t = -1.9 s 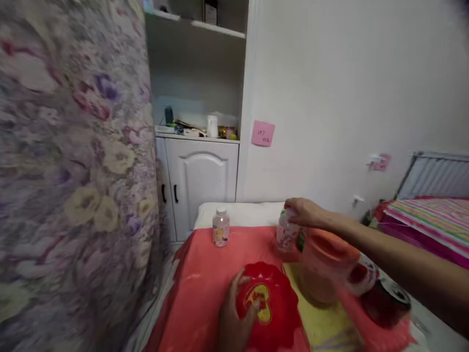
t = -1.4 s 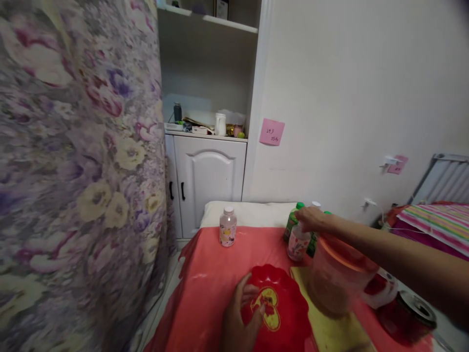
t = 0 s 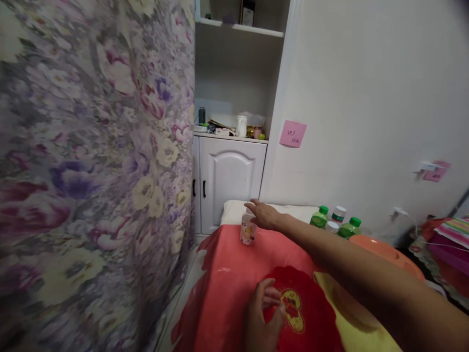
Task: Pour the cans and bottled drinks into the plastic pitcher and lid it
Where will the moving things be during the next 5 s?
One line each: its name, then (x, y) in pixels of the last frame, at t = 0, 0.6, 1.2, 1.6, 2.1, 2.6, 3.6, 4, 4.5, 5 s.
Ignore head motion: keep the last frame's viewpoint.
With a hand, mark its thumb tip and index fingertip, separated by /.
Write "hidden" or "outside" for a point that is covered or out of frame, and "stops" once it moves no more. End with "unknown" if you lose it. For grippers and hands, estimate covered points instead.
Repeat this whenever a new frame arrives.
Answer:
small clear bottle with yellow-patterned label: (248, 228) (257, 235) (305, 301) (301, 299) (303, 301) (299, 300) (290, 294) (284, 287) (279, 285) (282, 288)
white bottle cap: (250, 210) (280, 246) (335, 310) (346, 309) (352, 309) (340, 300) (361, 319) outside (402, 341) (401, 345)
left hand: (277, 307)/(273, 283) (267, 291)/(261, 273) (290, 315)/(292, 278) (294, 307)/(295, 278) (293, 309)/(294, 279) (290, 311)/(289, 278) (300, 309)/(284, 274) (303, 303)/(280, 273) (297, 297)/(276, 273) (302, 309)/(283, 277)
right hand: (253, 221)/(245, 205) (271, 229)/(263, 220) (349, 322)/(331, 298) (342, 315)/(342, 300) (353, 324)/(342, 300) (341, 319)/(338, 284) (365, 328)/(346, 299) outside/(391, 338) (398, 347)/(390, 326) (451, 335)/(441, 314)

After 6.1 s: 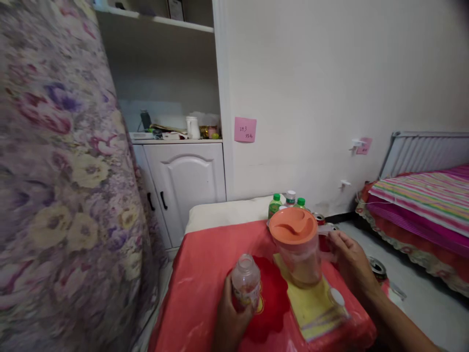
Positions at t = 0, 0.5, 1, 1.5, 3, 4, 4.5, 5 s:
plastic pitcher with orange lid: hidden (304, 262) (296, 259) (294, 252) (292, 249) (290, 252) (289, 253) (287, 255)
left hand: (253, 299)/(240, 275) (253, 307)/(243, 272) (257, 309)/(246, 272) stops

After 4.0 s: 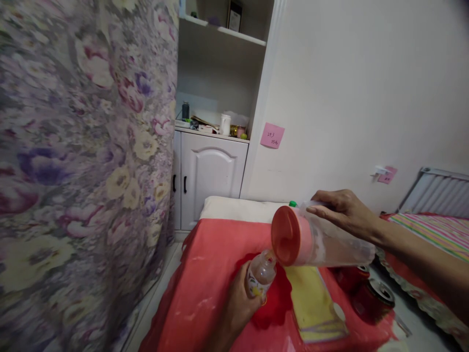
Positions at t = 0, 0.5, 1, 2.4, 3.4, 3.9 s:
white bottle cap: (339, 312) (339, 312) (339, 312) (339, 312) (344, 317) (288, 258)
plastic pitcher with orange lid: (322, 241) (320, 241) (319, 242) (325, 258) stops
left hand: (266, 296)/(259, 261) (263, 297)/(259, 261) (265, 296)/(259, 261) (260, 285)/(248, 263) (266, 289)/(253, 263) (265, 290)/(255, 262)
right hand: (308, 207)/(317, 216) (306, 208)/(313, 216) (306, 210)/(311, 217) (357, 260)/(349, 269) (339, 318)/(337, 313) (290, 267)/(282, 249)

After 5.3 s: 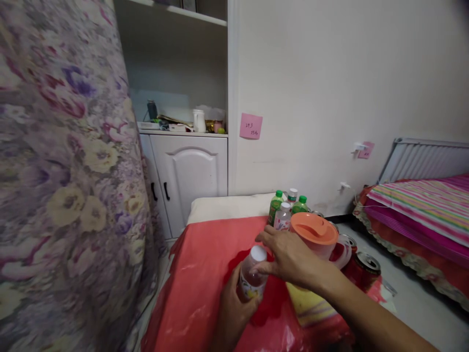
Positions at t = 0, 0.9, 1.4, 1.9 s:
left hand: (256, 296)/(246, 262) (255, 292)/(243, 261) (255, 291)/(244, 260) (255, 284)/(242, 260)

